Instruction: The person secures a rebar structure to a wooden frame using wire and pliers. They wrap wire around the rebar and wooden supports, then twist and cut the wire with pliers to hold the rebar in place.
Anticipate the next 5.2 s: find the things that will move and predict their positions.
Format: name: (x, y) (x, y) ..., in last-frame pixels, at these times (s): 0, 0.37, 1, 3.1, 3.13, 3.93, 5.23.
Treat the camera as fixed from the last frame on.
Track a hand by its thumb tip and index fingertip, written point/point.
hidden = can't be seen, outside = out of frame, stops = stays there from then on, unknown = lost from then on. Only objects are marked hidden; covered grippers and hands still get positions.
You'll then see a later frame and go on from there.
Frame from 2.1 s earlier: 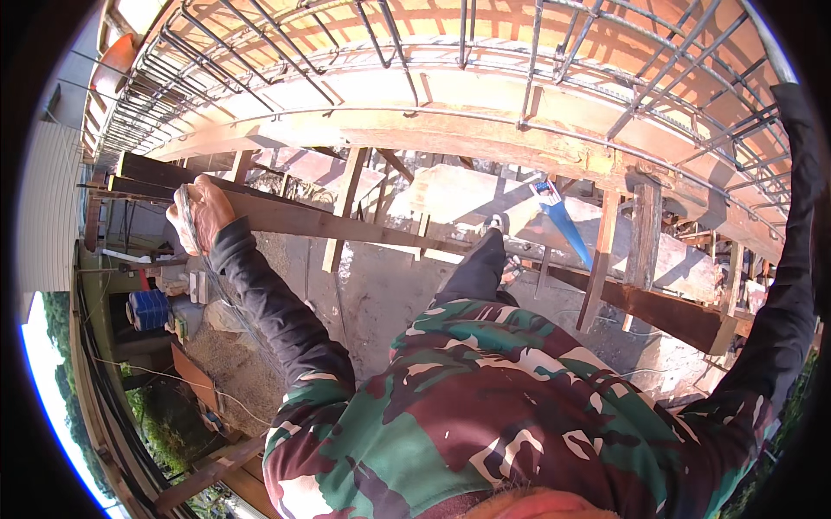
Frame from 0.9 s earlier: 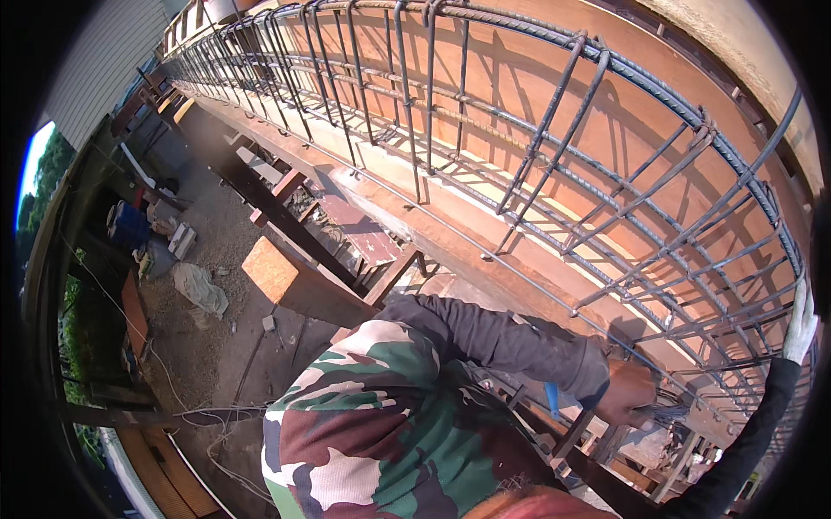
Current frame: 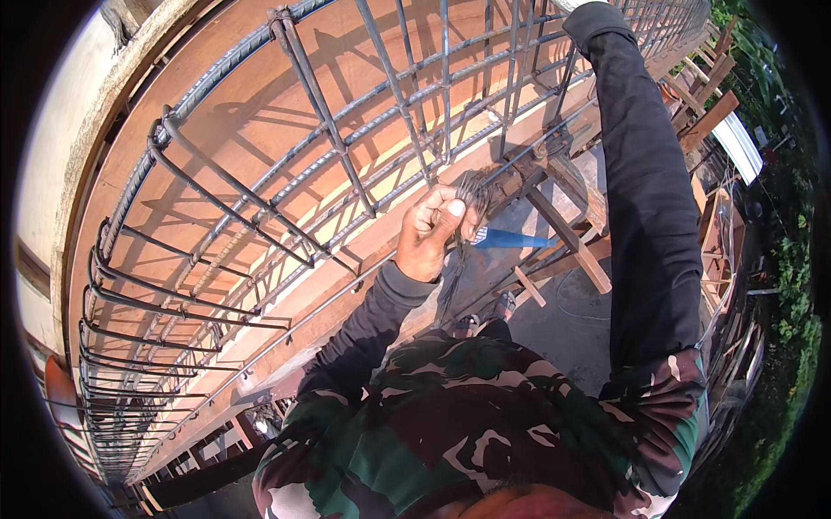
bundle of tie wire: (467, 208) (442, 212) (464, 234) (87, 253) (88, 249) hidden hidden
single length of tie wire: hidden hidden hidden hidden hidden (477, 288) (501, 313)
left hand: (458, 205)/(466, 205) (441, 214)/(444, 209) (466, 241)/(463, 235) (112, 187)/(105, 179) (118, 194)/(111, 184) (496, 290)/(503, 251) (492, 310)/(493, 307)
right hand: outside (510, 167)/(509, 164) (476, 233)/(475, 223) (659, 158)/(642, 145) (658, 159)/(641, 147) (486, 304)/(482, 289) (511, 325)/(512, 318)

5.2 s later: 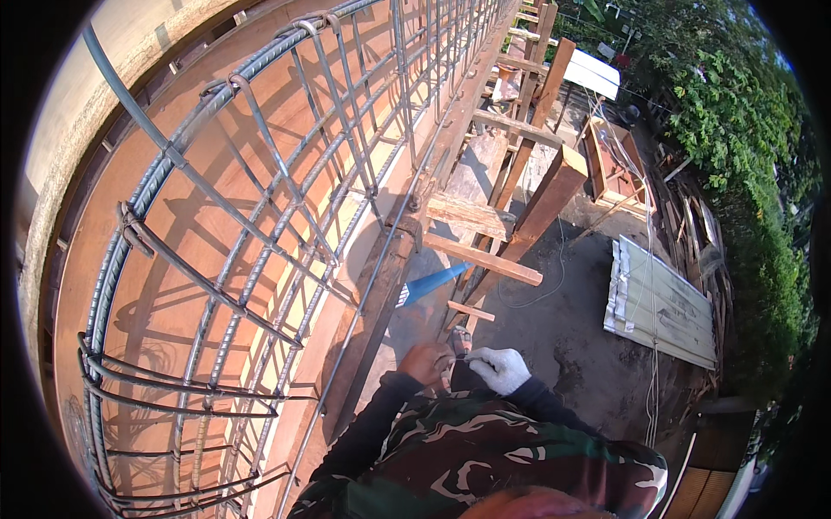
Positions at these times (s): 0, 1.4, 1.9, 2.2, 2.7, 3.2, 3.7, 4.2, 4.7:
single length of tie wire: (458, 359) (457, 385) (462, 364) (467, 370) (460, 338) (421, 270) (393, 233) (392, 244) (383, 237)
left hand: (450, 361)/(449, 358) (443, 387)/(443, 383) (447, 362)/(455, 361) (441, 366)/(455, 366) (448, 334)/(454, 334) (406, 266)/(411, 264) (407, 264)/(392, 245) (402, 271)/(392, 262) (392, 253)/(372, 242)
right hand: (474, 365)/(471, 358) (478, 393)/(473, 388) (480, 372)/(474, 361) (480, 378)/(472, 370) (475, 347)/(473, 339) (443, 273)/(438, 263) (400, 221)/(398, 218) (390, 225)/(386, 225) (386, 228)/(386, 228)

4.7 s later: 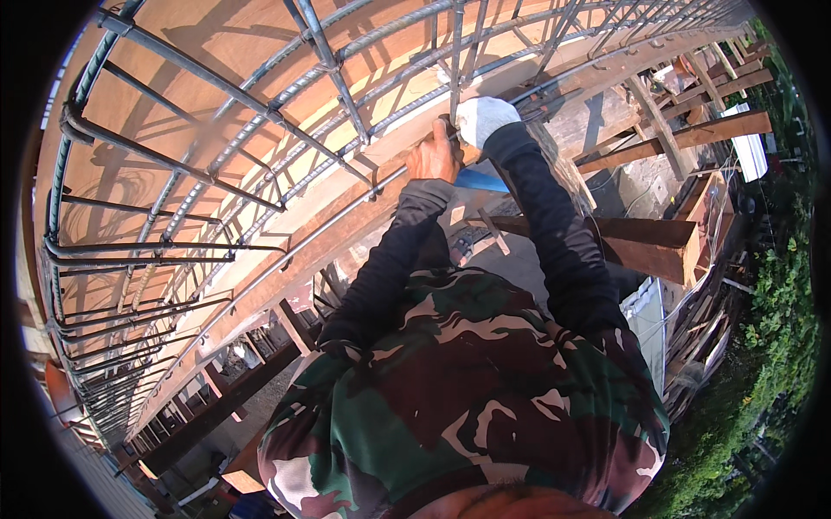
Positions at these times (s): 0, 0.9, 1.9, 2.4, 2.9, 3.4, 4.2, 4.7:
left hand: (452, 149)/(438, 125) (442, 148)/(430, 122) (444, 155)/(445, 146) (445, 166)/(439, 155) (449, 165)/(439, 155) (443, 148)/(431, 130) (441, 152)/(447, 140) (451, 146)/(450, 140)
right hand: (462, 120)/(463, 119) (470, 119)/(469, 116) (460, 119)/(460, 118) (459, 115)/(459, 115) (468, 111)/(466, 108) (454, 114)/(452, 109) (456, 114)/(456, 113) (478, 126)/(479, 121)

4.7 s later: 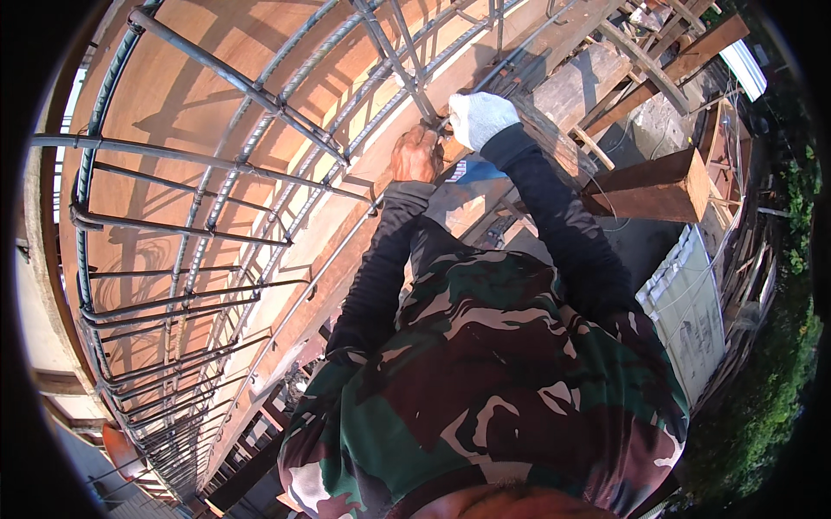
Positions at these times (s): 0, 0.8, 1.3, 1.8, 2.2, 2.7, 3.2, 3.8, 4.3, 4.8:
single length of tie wire: (439, 126) (439, 126) (444, 125) (448, 122) (448, 123) (454, 115) (449, 137) (435, 141) (460, 146) (477, 130)
dark-handled pliers: (506, 78) (506, 78) (506, 78) (506, 78) (506, 78) (553, 82) (511, 91) (473, 130) (445, 120) (434, 120)
left hand: (437, 144)/(435, 138) (441, 125)/(432, 130) (448, 146)/(445, 130) (446, 134)/(445, 129) (444, 141)/(448, 136) (466, 136)/(466, 127) (470, 163)/(464, 154) (487, 145)/(478, 115) (480, 157)/(489, 161) (483, 130)/(495, 129)
right hand: (457, 116)/(457, 111) (447, 160)/(452, 154) (453, 113)/(460, 110) (476, 124)/(479, 121) (521, 80)/(537, 80) (566, 68)/(572, 68) (543, 73)/(561, 63) (497, 155)/(485, 130) (481, 142)/(468, 99) (461, 131)/(441, 105)

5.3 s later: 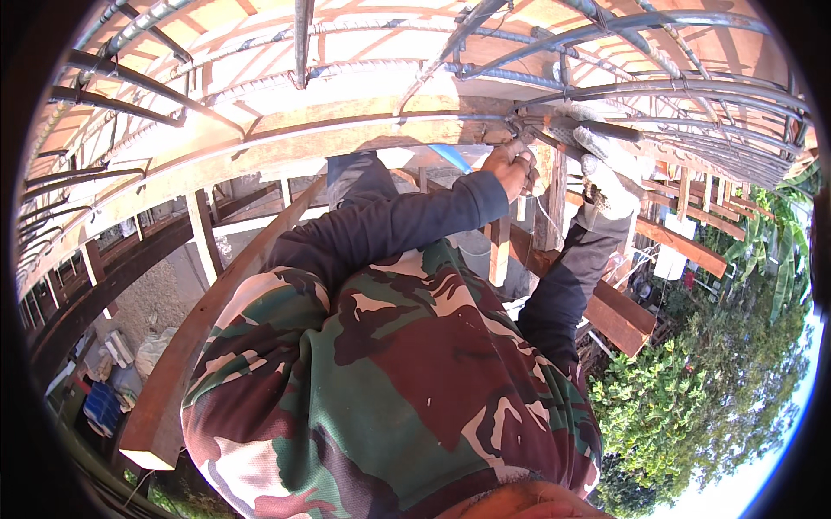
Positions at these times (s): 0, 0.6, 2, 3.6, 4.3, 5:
single length of tie wire: (525, 153) (519, 150) hidden (529, 129) (575, 196) (579, 208)
dark-handled pliers: (565, 134) (560, 141) (598, 164) (586, 156) (588, 144) (592, 147)
left hand: (526, 153)/(533, 165) (511, 176)/(515, 168) (567, 172)/(576, 142) (582, 155)/(589, 146) (566, 163)/(578, 120) (580, 145)/(588, 130)
right hand: (590, 162)/(583, 128) (599, 151)/(603, 128) (655, 191)/(649, 179) (662, 184)/(650, 167) (653, 180)/(639, 154) (673, 180)/(642, 175)

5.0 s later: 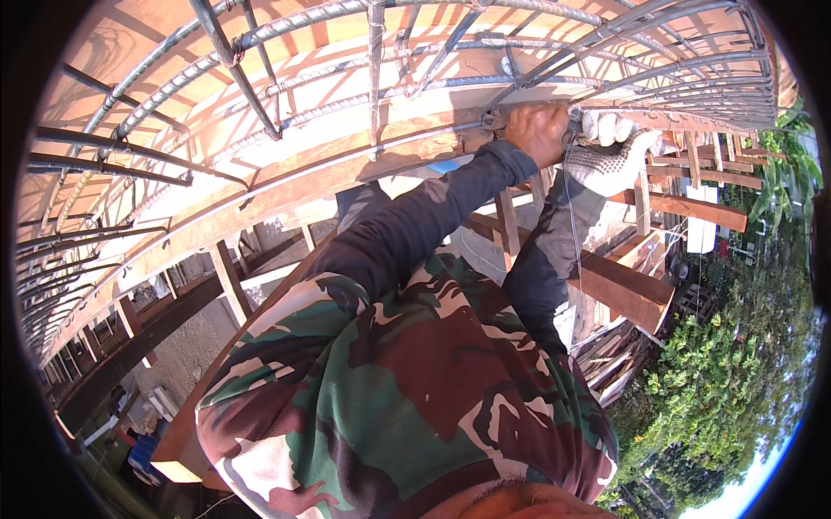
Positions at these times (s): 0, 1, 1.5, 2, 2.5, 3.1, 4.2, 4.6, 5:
single length of tie wire: (570, 195) (629, 222) (611, 370) (501, 345) (493, 314) (490, 311) (511, 268) (523, 240) (590, 264)
dark-handled pliers: (565, 130) (509, 195) (471, 240) (443, 252) (466, 262) (470, 256) (451, 268) (441, 224) (510, 187)
left hand: (559, 132)/(562, 116) (484, 207)/(487, 179) (467, 251)/(480, 229) (430, 267)/(450, 265) (463, 264)/(479, 266) (471, 263)/(461, 258) (450, 280)/(448, 272) (448, 239)/(449, 212) (520, 217)/(503, 178)
right hand: (655, 138)/(621, 143) (649, 288)/(602, 255) (651, 419)/(629, 419) (553, 379)/(544, 374) (531, 362)/(526, 358) (517, 335)/(491, 316) (472, 293)/(472, 279) (542, 256)/(542, 249) (580, 319)/(581, 307)

